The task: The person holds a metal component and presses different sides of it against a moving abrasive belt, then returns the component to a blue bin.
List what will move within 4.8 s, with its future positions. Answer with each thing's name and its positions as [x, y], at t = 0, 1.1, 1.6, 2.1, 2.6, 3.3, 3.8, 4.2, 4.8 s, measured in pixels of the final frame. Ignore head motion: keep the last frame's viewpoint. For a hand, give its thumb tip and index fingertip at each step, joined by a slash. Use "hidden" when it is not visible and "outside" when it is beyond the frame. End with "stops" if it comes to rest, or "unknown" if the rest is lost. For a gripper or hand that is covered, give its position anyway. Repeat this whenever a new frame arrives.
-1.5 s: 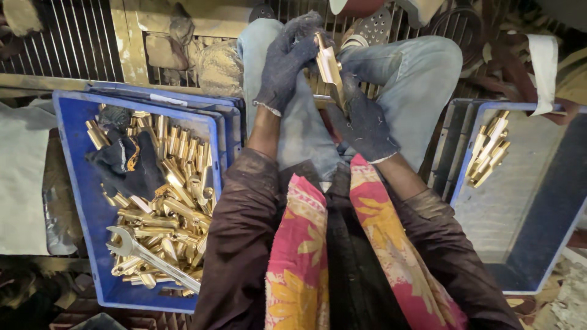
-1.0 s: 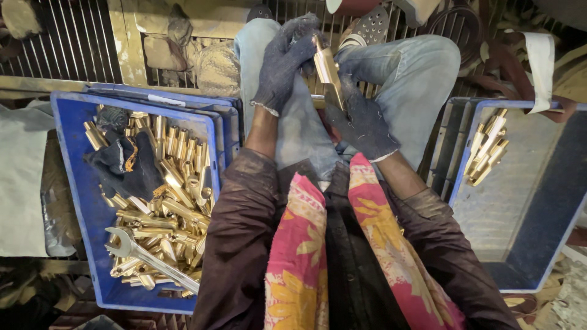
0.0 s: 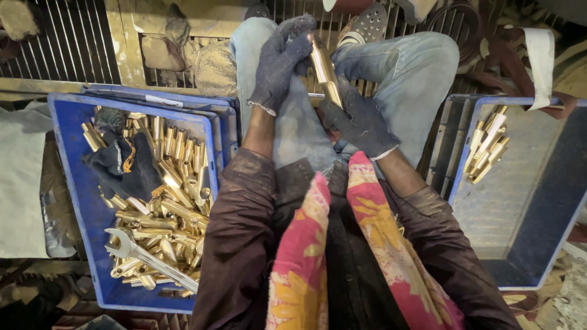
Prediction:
right hand: [331, 107]/[337, 77] [328, 108]/[338, 80] [329, 110]/[329, 91] [333, 102]/[343, 71] [332, 100]/[342, 70] [333, 103]/[341, 71] [333, 100]/[340, 71] [332, 98]/[341, 69] [348, 97]/[328, 101]

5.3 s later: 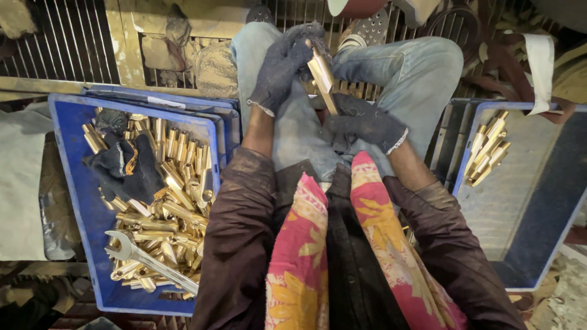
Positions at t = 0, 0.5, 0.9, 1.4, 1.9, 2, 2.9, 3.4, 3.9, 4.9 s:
left hand: [309, 48]/[317, 28] [310, 47]/[316, 27] [309, 43]/[316, 28] [308, 41]/[317, 27] [308, 42]/[316, 29] [304, 39]/[314, 30] [301, 38]/[311, 25] [300, 36]/[308, 21] [294, 36]/[303, 20] [291, 33]/[302, 19]
right hand: [333, 126]/[319, 105] [332, 129]/[318, 103] [330, 130]/[315, 104] [326, 128]/[318, 102] [326, 126]/[318, 99] [323, 127]/[320, 101] [321, 125]/[325, 89] [323, 118]/[328, 83] [331, 103]/[341, 71] [331, 106]/[340, 74]

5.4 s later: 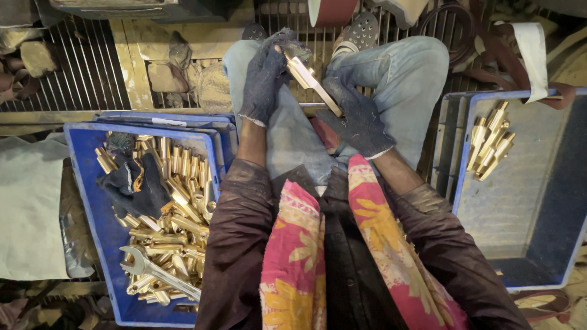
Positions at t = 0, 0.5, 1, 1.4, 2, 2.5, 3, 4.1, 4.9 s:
brass metal component: [311, 82] [311, 82] [311, 82] [314, 81] [320, 85] [430, 71] [482, 131] hidden hidden
left hand: [277, 47]/[288, 34] [278, 46]/[287, 33] [280, 49]/[287, 35] [282, 51]/[288, 34] [287, 54]/[297, 50] [301, 55]/[310, 55] [314, 47]/[316, 38] [201, 140]/[195, 135] [141, 131]/[126, 127]
right hand: [319, 113]/[325, 84] [318, 114]/[324, 82] [320, 111]/[326, 83] [323, 107]/[329, 81] [335, 95]/[324, 94] [436, 102]/[420, 94] [497, 134]/[499, 138] [348, 81]/[358, 57] [345, 88]/[350, 69]

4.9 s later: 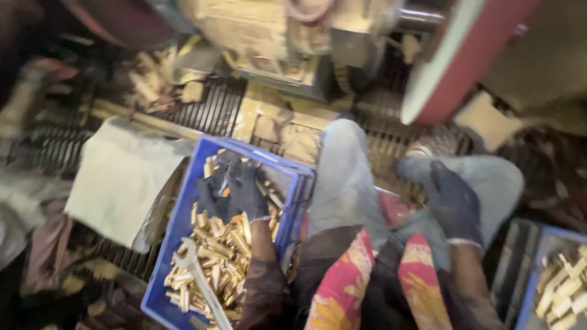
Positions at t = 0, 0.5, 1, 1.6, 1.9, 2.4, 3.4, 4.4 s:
brass metal component: hidden [361, 169] [388, 177] [406, 174] [406, 178] [403, 177] [404, 180] [438, 146]
left hand: [251, 164]/[242, 158] [334, 133]/[331, 127] [351, 150]/[359, 144] [382, 163]/[386, 155] [376, 159]/[384, 149] [376, 160]/[382, 153] [374, 158]/[383, 151] [403, 122]/[410, 126]
right hand: [427, 181]/[435, 167] [389, 193]/[400, 172] [404, 193]/[400, 180] [439, 185]/[429, 193] [443, 185]/[423, 189] [429, 193]/[420, 184] [413, 201]/[417, 183] [450, 162]/[463, 140]

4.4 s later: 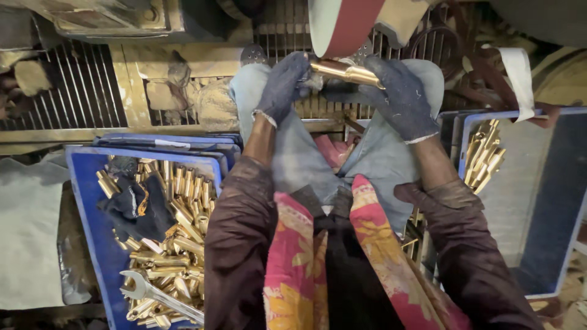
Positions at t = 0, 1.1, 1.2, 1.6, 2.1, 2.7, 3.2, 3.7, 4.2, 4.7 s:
brass metal component: [347, 73] [347, 73] [350, 74] [343, 75] [343, 74] [346, 71] [340, 73] [335, 74] [330, 69] [321, 76]
left hand: [305, 54]/[314, 56] [315, 52]/[325, 59] [314, 54]/[324, 59] [306, 58]/[315, 60] [299, 59]/[307, 59] [307, 52]/[317, 61] [305, 51]/[314, 58] [295, 53]/[306, 61] [287, 68]/[293, 60] [284, 71]/[289, 66]
right hand: [362, 90]/[369, 61] [368, 71]/[371, 92] [372, 69]/[365, 91] [369, 83]/[373, 93] [357, 91]/[365, 63] [358, 84]/[365, 68] [361, 76]/[362, 92] [364, 76]/[355, 89] [349, 79]/[348, 55] [354, 69]/[346, 73]

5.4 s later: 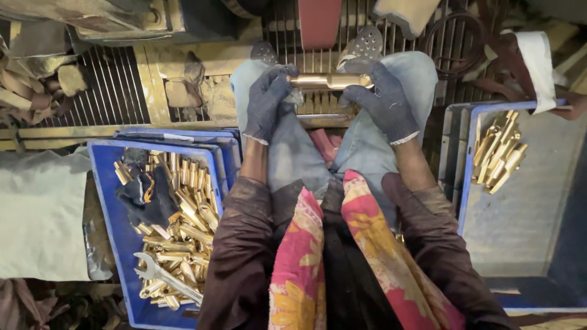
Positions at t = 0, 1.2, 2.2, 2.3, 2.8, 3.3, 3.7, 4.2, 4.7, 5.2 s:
brass metal component: [330, 81] [330, 79] hidden hidden [337, 63] [340, 52] [343, 55] [346, 54] [349, 61] [336, 85]
left hand: [284, 78]/[289, 70] [285, 69]/[297, 64] [292, 51]/[306, 51] [291, 50]/[304, 52] [286, 66]/[294, 58] [307, 65]/[311, 52] [308, 63]/[315, 64] [313, 61]/[321, 63] [315, 60]/[322, 57] [305, 78]/[314, 61]
right hand: [350, 90]/[349, 68] [340, 92]/[353, 64] [350, 65]/[352, 53] [349, 64]/[355, 49] [350, 68]/[367, 46] [355, 55]/[370, 30] [355, 43]/[369, 25] [359, 44]/[370, 35] [358, 46]/[372, 37] [347, 111]/[361, 91]

